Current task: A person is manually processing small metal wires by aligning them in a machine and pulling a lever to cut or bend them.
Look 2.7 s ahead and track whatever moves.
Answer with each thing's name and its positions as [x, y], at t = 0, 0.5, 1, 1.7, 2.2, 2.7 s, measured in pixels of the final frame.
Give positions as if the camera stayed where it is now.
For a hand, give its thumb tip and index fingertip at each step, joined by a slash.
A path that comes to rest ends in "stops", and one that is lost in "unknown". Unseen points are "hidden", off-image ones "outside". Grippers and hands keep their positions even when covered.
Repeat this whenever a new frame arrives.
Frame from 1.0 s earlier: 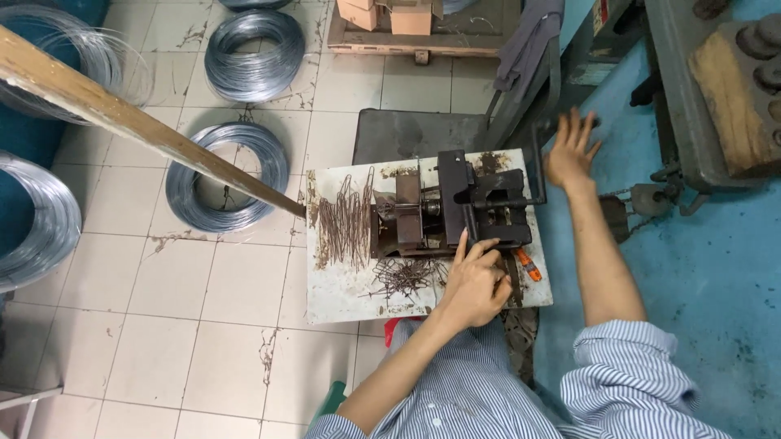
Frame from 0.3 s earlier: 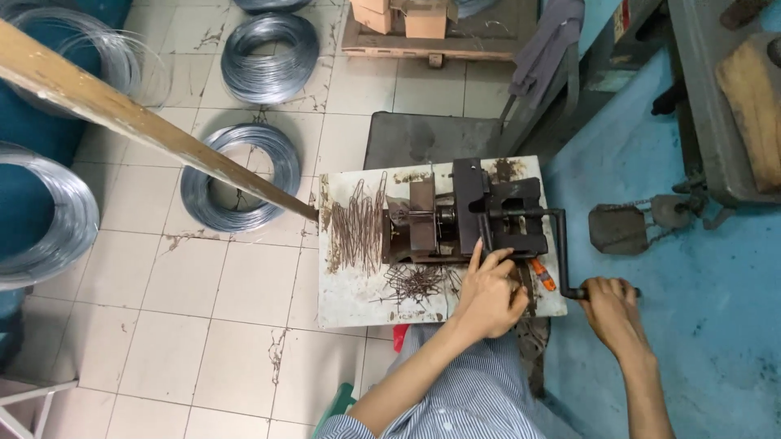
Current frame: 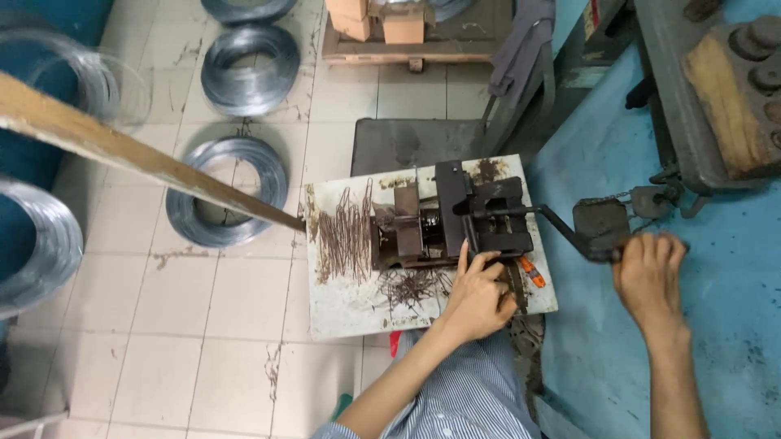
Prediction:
black metal crank handle: [566, 232] [543, 164] [527, 201] [540, 240] [561, 239] [562, 220]
right hand: [623, 259]/[633, 253] [558, 144]/[572, 109] [529, 205]/[526, 186] [546, 277]/[550, 272] [604, 279]/[605, 267] [614, 242]/[622, 229]

